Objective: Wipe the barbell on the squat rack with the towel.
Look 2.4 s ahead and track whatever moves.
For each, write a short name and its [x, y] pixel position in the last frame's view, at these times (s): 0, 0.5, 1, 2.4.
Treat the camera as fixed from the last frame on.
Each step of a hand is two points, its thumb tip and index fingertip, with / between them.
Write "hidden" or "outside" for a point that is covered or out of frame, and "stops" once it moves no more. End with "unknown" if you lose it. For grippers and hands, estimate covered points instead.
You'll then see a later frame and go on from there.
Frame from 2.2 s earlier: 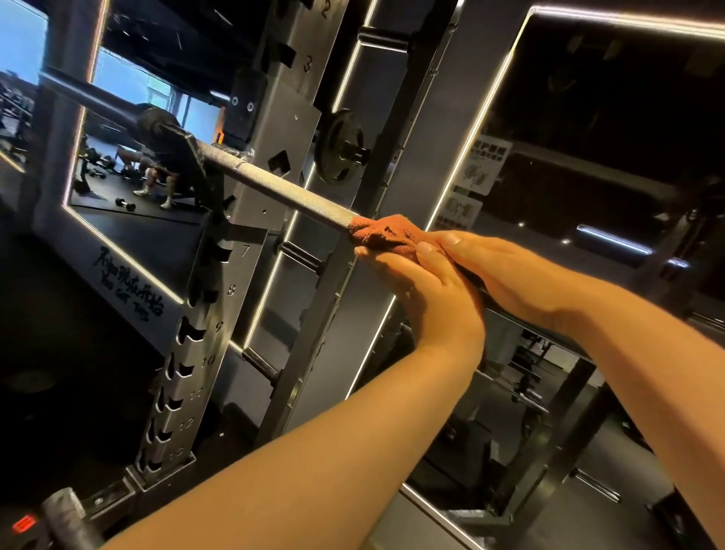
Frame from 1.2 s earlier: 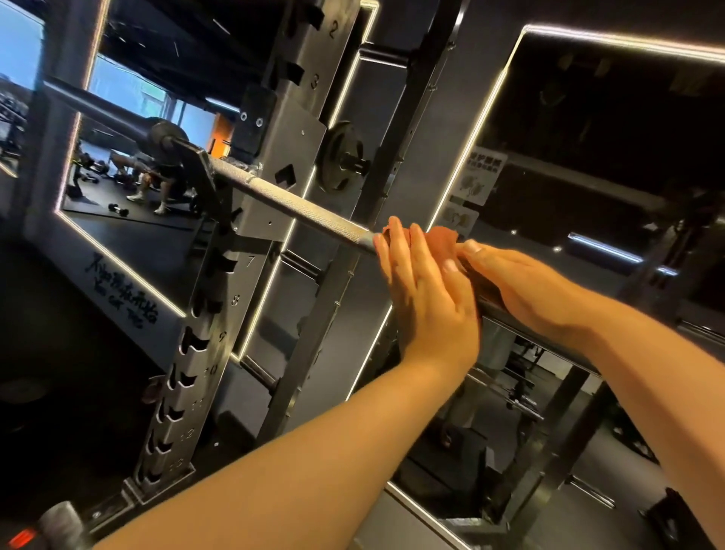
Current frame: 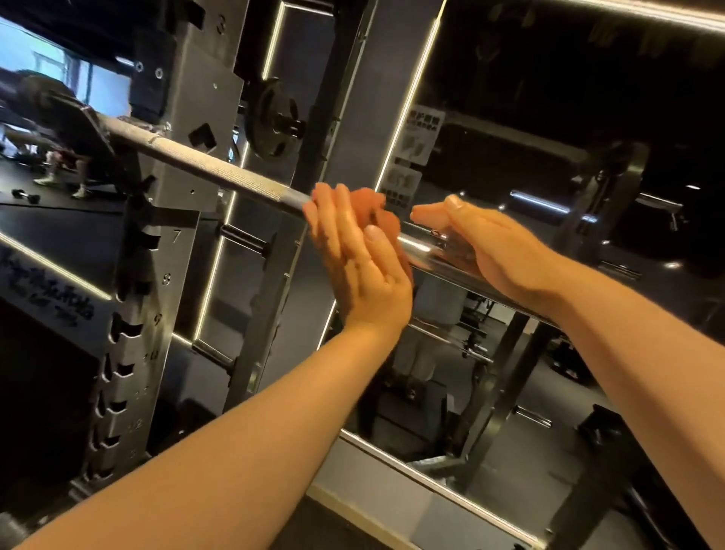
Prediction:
orange-red towel: [362, 213] [387, 227] [332, 207] [309, 201]
left hand: [365, 228]/[335, 195] [411, 233]/[354, 216] [360, 214]/[296, 215] [331, 203]/[308, 205]
right hand: [442, 199]/[413, 209] [439, 209]/[411, 239] [423, 229]/[399, 227] [422, 231]/[400, 222]

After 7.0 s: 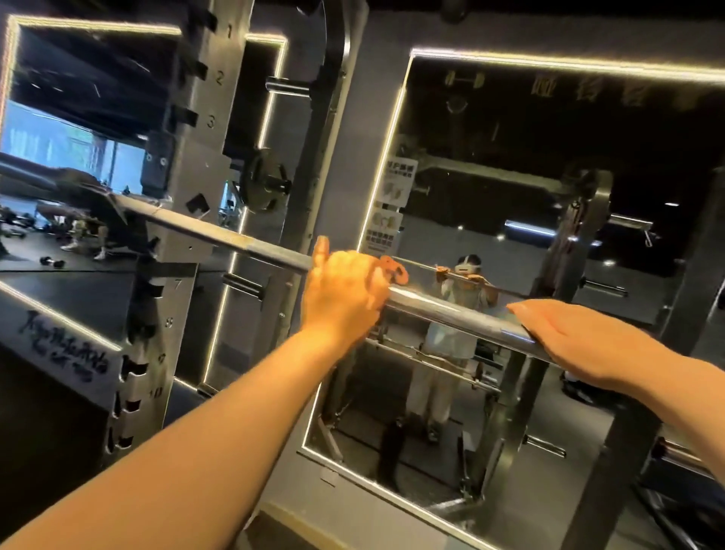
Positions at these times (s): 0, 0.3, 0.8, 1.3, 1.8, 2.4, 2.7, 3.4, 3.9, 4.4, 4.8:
orange-red towel: [379, 270] [350, 260] [304, 244] [263, 231] [264, 242] [262, 247] [246, 243] [233, 251] [237, 248] [223, 242] [220, 238]
left hand: [379, 270]/[375, 286] [397, 282]/[395, 284] [301, 240]/[309, 256] [255, 225]/[263, 244] [265, 223]/[264, 248] [258, 245]/[258, 236] [248, 234]/[263, 227] [241, 216]/[235, 231] [240, 221]/[231, 230] [218, 228]/[220, 234] [218, 227]/[225, 237]
right hand: [517, 313]/[510, 331] [398, 278]/[396, 280] [374, 276]/[386, 279] [349, 259]/[361, 266] [300, 259]/[307, 248] [304, 255]/[317, 255] [306, 262]/[315, 251] [262, 249]/[271, 245] [268, 251]/[273, 226] [258, 247]/[271, 235] [256, 246]/[269, 239]

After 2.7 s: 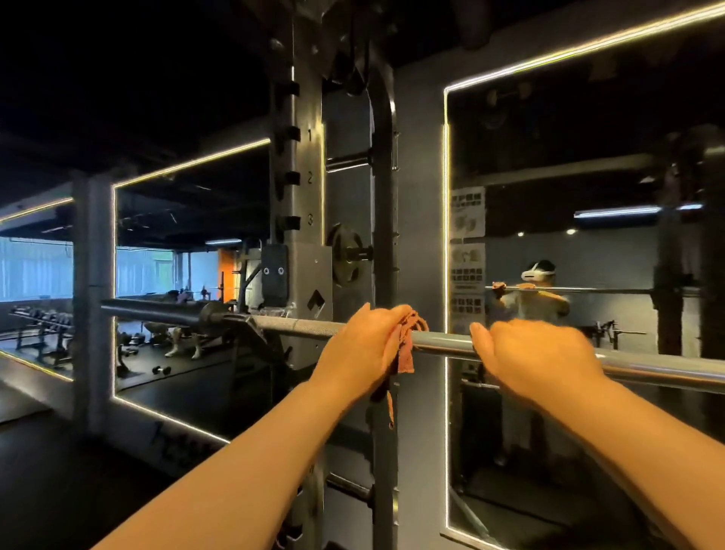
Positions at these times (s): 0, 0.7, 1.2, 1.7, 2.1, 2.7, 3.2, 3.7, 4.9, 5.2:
orange-red towel: [400, 335] [381, 344] [383, 340] [368, 337] [367, 335] [377, 330] [383, 326] [395, 336] [386, 327] [411, 328]
left hand: [403, 325]/[410, 312] [382, 306]/[374, 322] [379, 311]/[370, 321] [360, 324]/[361, 328] [365, 324]/[369, 331] [375, 328]/[381, 325] [379, 325]/[387, 316] [385, 330]/[395, 318] [393, 353]/[392, 321] [408, 322]/[409, 322]
right hand: [481, 342]/[479, 324] [414, 335]/[418, 328] [420, 336]/[415, 306] [409, 334]/[418, 317] [407, 334]/[418, 323] [405, 330]/[416, 334] [411, 328]/[422, 325] [405, 316]/[423, 334] [442, 332]/[448, 325] [438, 323]/[447, 324]

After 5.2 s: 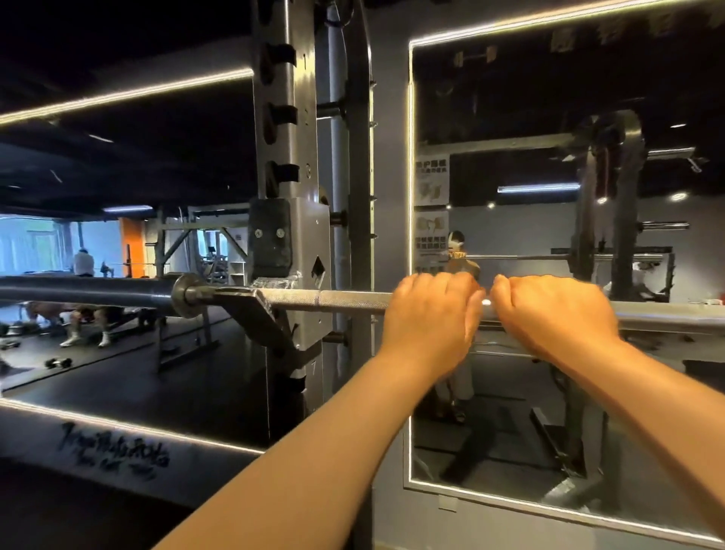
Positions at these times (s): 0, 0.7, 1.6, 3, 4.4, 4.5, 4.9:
orange-red towel: [476, 297] [367, 290] [416, 291] [346, 282] [331, 300] [313, 295] [381, 300]
left hand: [477, 290]/[467, 290] [366, 294]/[367, 287] [416, 302]/[419, 283] [339, 284]/[349, 281] [363, 306]/[321, 284] [344, 301]/[294, 287] [430, 311]/[383, 299]
right hand: [503, 289]/[506, 290] [457, 303]/[457, 277] [454, 293]/[453, 272] [451, 302]/[463, 288] [458, 308]/[468, 298] [452, 304]/[459, 297] [420, 283]/[431, 308]

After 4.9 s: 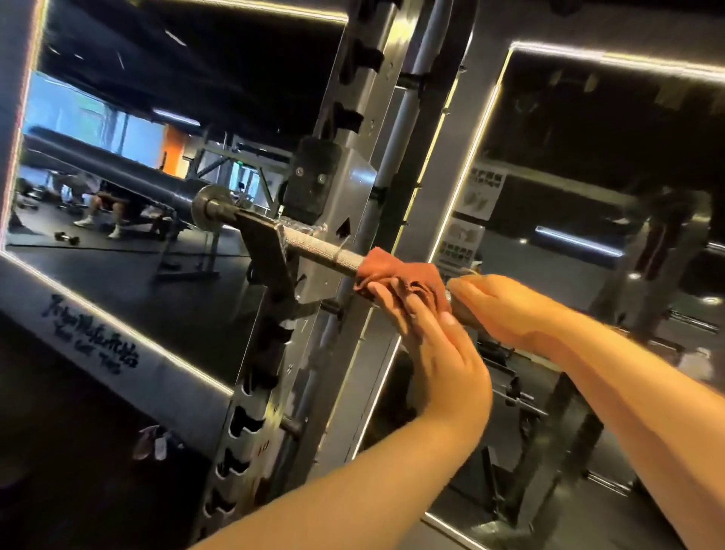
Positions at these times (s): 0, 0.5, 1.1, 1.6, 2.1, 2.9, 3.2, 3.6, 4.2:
orange-red towel: [402, 281] [424, 291] [388, 275] [349, 254] [411, 272] [377, 253] [382, 253] [415, 270] [404, 266]
left hand: [448, 310]/[405, 280] [452, 300]/[408, 286] [436, 301]/[394, 290] [375, 268]/[329, 259] [405, 282]/[410, 268] [380, 264]/[384, 262] [375, 249]/[375, 253] [411, 274]/[410, 274] [398, 272]/[386, 273]
right hand: [446, 279]/[447, 308] [443, 277]/[436, 302] [446, 276]/[441, 302] [449, 278]/[442, 299] [447, 279]/[449, 308] [446, 280]/[453, 313] [447, 281]/[451, 311] [448, 285]/[459, 306] [475, 303]/[487, 311]

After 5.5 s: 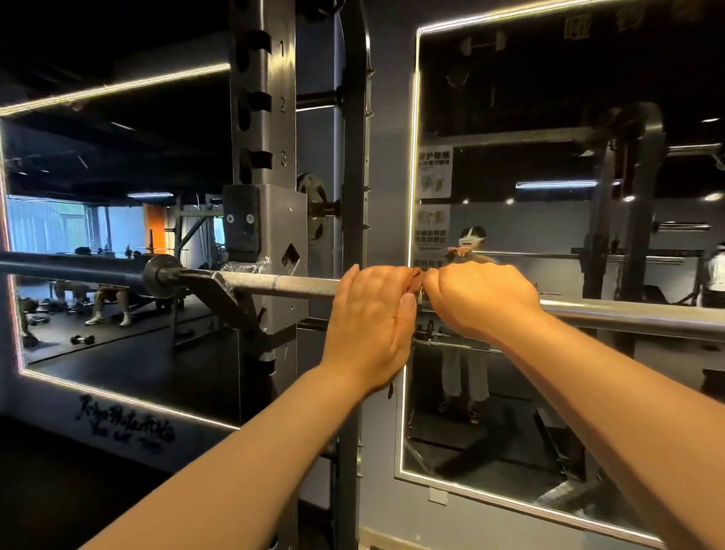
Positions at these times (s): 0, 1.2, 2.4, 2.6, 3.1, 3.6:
orange-red towel: [408, 282] [379, 289] [342, 279] [351, 283] [330, 279] [299, 271]
left hand: [407, 295]/[410, 277] [384, 289]/[380, 282] [340, 267]/[337, 289] [348, 285]/[350, 292] [320, 280]/[333, 276] [294, 275]/[307, 273]
right hand: [441, 296]/[445, 290] [436, 297]/[446, 292] [433, 287]/[447, 293] [390, 289]/[406, 287] [347, 287]/[364, 287] [341, 277]/[364, 285]

